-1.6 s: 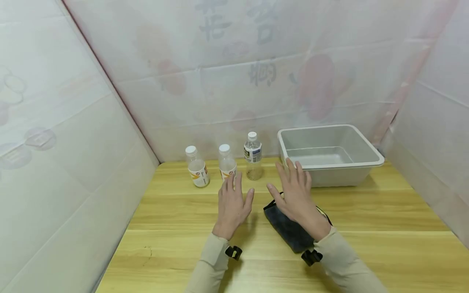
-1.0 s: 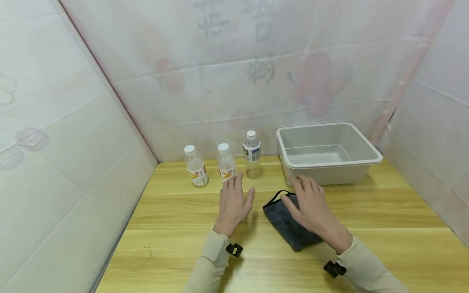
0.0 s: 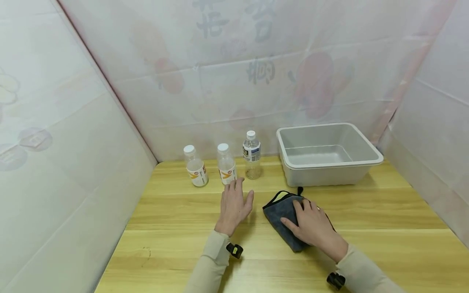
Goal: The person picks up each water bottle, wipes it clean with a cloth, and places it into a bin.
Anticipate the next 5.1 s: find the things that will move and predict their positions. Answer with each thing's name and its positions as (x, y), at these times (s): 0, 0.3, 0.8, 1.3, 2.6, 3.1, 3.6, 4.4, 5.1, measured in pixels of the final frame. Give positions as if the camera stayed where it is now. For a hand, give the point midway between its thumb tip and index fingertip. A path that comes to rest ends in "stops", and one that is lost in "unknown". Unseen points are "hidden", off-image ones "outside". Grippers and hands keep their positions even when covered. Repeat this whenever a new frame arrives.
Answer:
dark grey cleaning cloth: (292, 218) (292, 218) (291, 217) (291, 215) (295, 200) (293, 197) stops
left hand: (255, 186) (256, 187) (256, 189) (257, 190) (258, 171) (259, 161) (263, 153) (262, 144) (262, 140)
right hand: (296, 212) (295, 216) (295, 215) (298, 212) (309, 197) (308, 194) stops

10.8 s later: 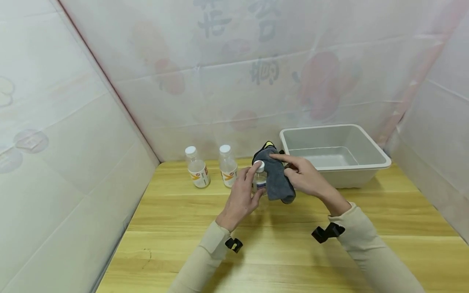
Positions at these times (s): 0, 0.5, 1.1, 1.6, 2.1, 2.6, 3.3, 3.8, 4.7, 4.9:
dark grey cleaning cloth: (276, 174) (271, 175) (268, 178) (269, 178) (270, 178) (271, 181) (272, 183) (272, 185) (272, 188) (272, 189)
right hand: (284, 162) (276, 166) (265, 170) (266, 170) (266, 170) (267, 173) (268, 175) (271, 176) (270, 178) (270, 180)

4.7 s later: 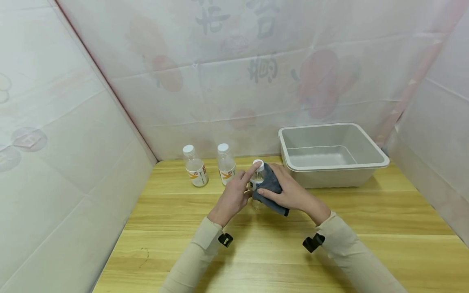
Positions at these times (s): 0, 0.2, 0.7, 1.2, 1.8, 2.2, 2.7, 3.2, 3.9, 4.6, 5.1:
dark grey cleaning cloth: (270, 187) (270, 189) (271, 193) (271, 198) (270, 204) (268, 208) (267, 209) (271, 201) (274, 191) (276, 183) (277, 181)
left hand: (263, 179) (263, 178) (264, 179) (264, 179) (264, 180) (265, 181) (274, 176) (273, 175) (272, 176) stops
right hand: (268, 177) (268, 179) (269, 182) (270, 186) (270, 190) (270, 193) (272, 202) (274, 196) (277, 187) (279, 179) (279, 177)

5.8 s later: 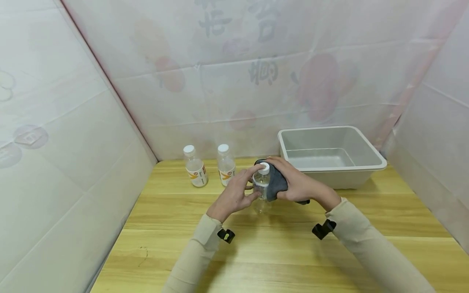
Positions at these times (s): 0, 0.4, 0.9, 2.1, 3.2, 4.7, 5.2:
dark grey cleaning cloth: (277, 181) (277, 182) (276, 185) (275, 194) (272, 202) (275, 204) (276, 204)
right hand: (277, 177) (277, 178) (277, 182) (276, 188) (275, 198) (283, 200) (282, 202)

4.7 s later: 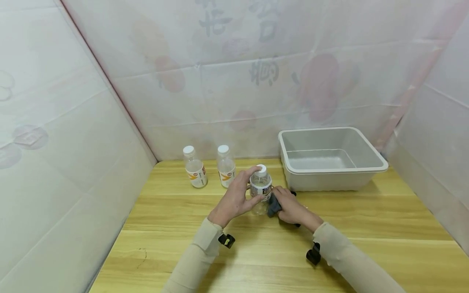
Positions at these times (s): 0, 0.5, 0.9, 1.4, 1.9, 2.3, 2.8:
clear water bottle with blue and white label: (261, 190) (260, 190) (256, 187) (255, 183) (256, 179) (259, 176) (266, 173)
dark grey cleaning cloth: (275, 206) (276, 206) (277, 210) (279, 210) (282, 210) (286, 212) (286, 212)
left hand: (270, 183) (270, 182) (266, 179) (265, 175) (266, 172) (269, 168) (277, 166)
right hand: (283, 201) (282, 204) (281, 209) (283, 209) (285, 205) (297, 192) (332, 176)

